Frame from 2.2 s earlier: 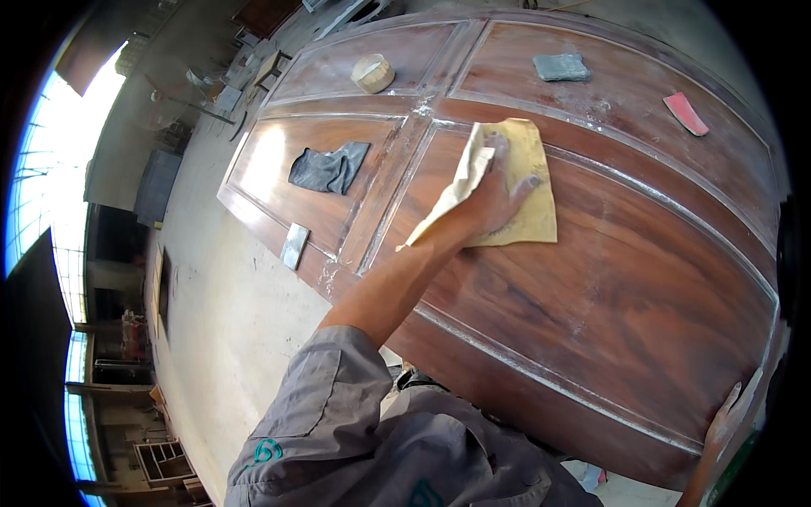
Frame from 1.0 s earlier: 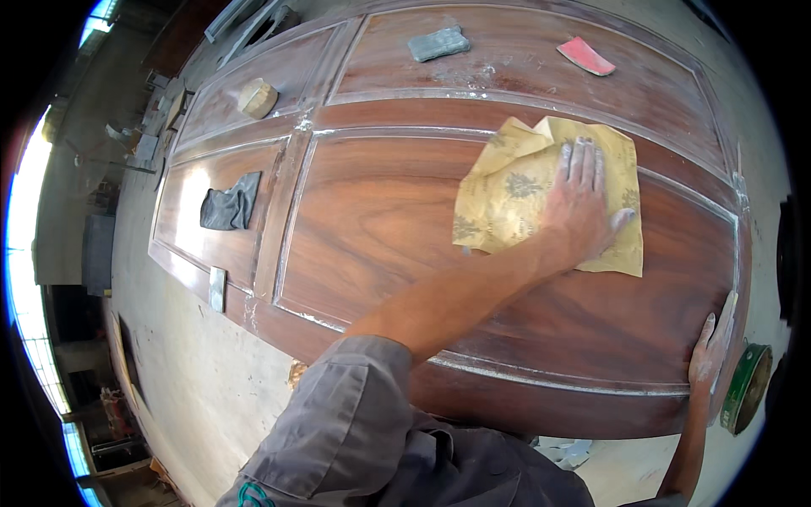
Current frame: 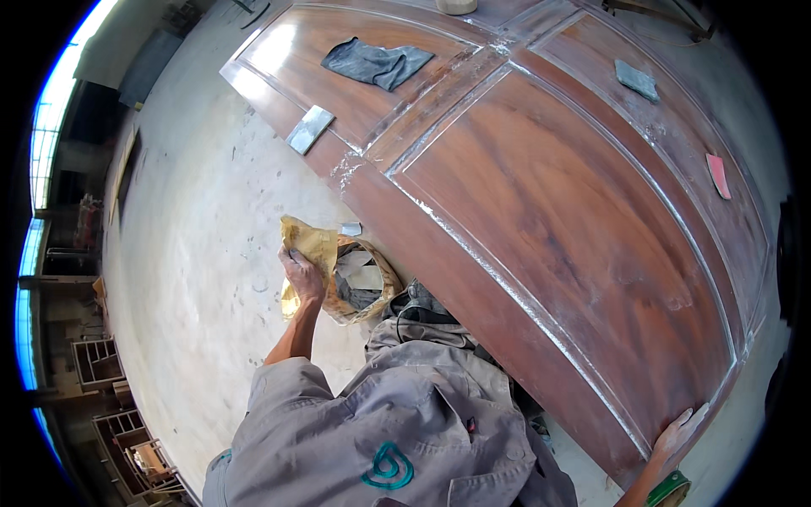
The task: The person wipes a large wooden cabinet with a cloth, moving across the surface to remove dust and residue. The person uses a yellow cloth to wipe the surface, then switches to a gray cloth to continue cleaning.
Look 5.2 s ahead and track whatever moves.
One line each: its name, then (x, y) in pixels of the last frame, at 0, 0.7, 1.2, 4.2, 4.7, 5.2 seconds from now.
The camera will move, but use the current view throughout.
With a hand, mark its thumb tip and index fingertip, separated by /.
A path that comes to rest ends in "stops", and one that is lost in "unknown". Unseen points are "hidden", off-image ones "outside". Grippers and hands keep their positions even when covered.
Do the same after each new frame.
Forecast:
yellow patterned cloth: (308, 257) (360, 271) stops
gray cloth: (376, 63) (378, 50) (617, 253) stops
left hand: (295, 249)/(291, 241) (388, 68)/(367, 54) (558, 116)/(557, 85) (322, 49)/(303, 55) (328, 49)/(310, 49) (321, 51)/(299, 60)
right hand: (692, 411)/(709, 403) (689, 402)/(707, 400) (592, 307)/(637, 296) unknown

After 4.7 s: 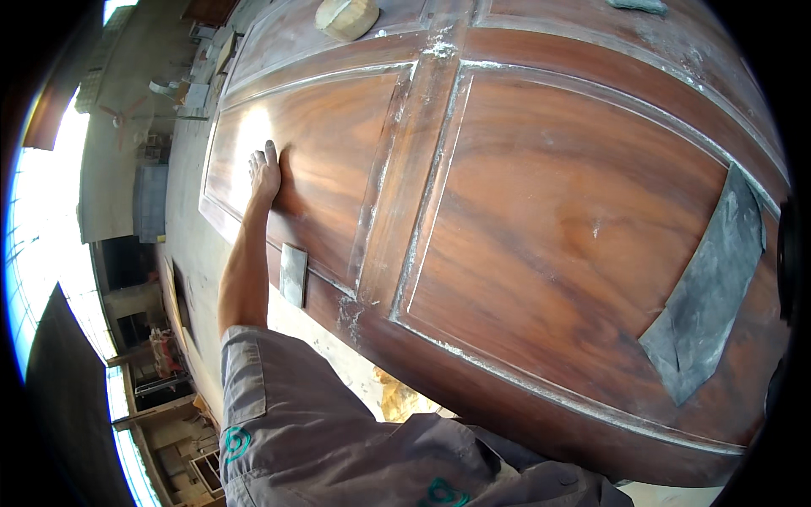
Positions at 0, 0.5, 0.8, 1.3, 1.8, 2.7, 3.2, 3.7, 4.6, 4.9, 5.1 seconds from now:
gray cloth: (707, 289) (707, 289) (707, 289) (760, 296) (775, 280) hidden hidden hidden hidden (726, 433) (719, 450)
left hand: (270, 146)/(257, 151) (269, 146)/(258, 162) (336, 102)/(310, 90) (510, 85)/(477, 55) unknown

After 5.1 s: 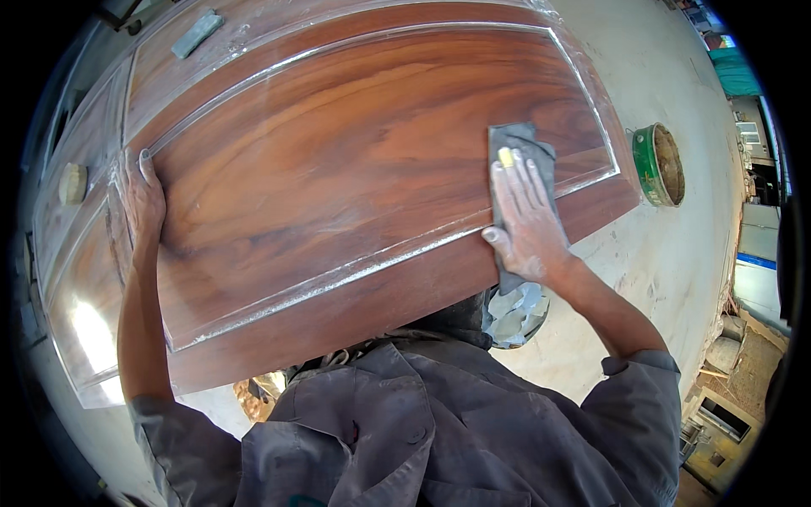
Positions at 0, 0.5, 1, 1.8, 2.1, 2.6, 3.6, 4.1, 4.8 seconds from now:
gray cloth: (523, 203) (493, 185) (282, 246) (384, 203) (194, 276) (212, 231) (331, 114) (328, 84) (436, 39)
left hand: (145, 155)/(127, 146) (152, 154)/(132, 146) (201, 168)/(169, 140) (418, 196)/(353, 158) (221, 227)/(175, 224) (246, 193)/(197, 182) (343, 103)/(294, 78) (334, 72)/(291, 50) (460, 36)/(425, 9)
right hand: (475, 237)/(490, 173) (425, 211)/(447, 147) (472, 91)/(468, 50) (598, 100)/(602, 93) (599, 102)/(603, 98) (603, 109)/(605, 105) (608, 111)/(609, 113) stops

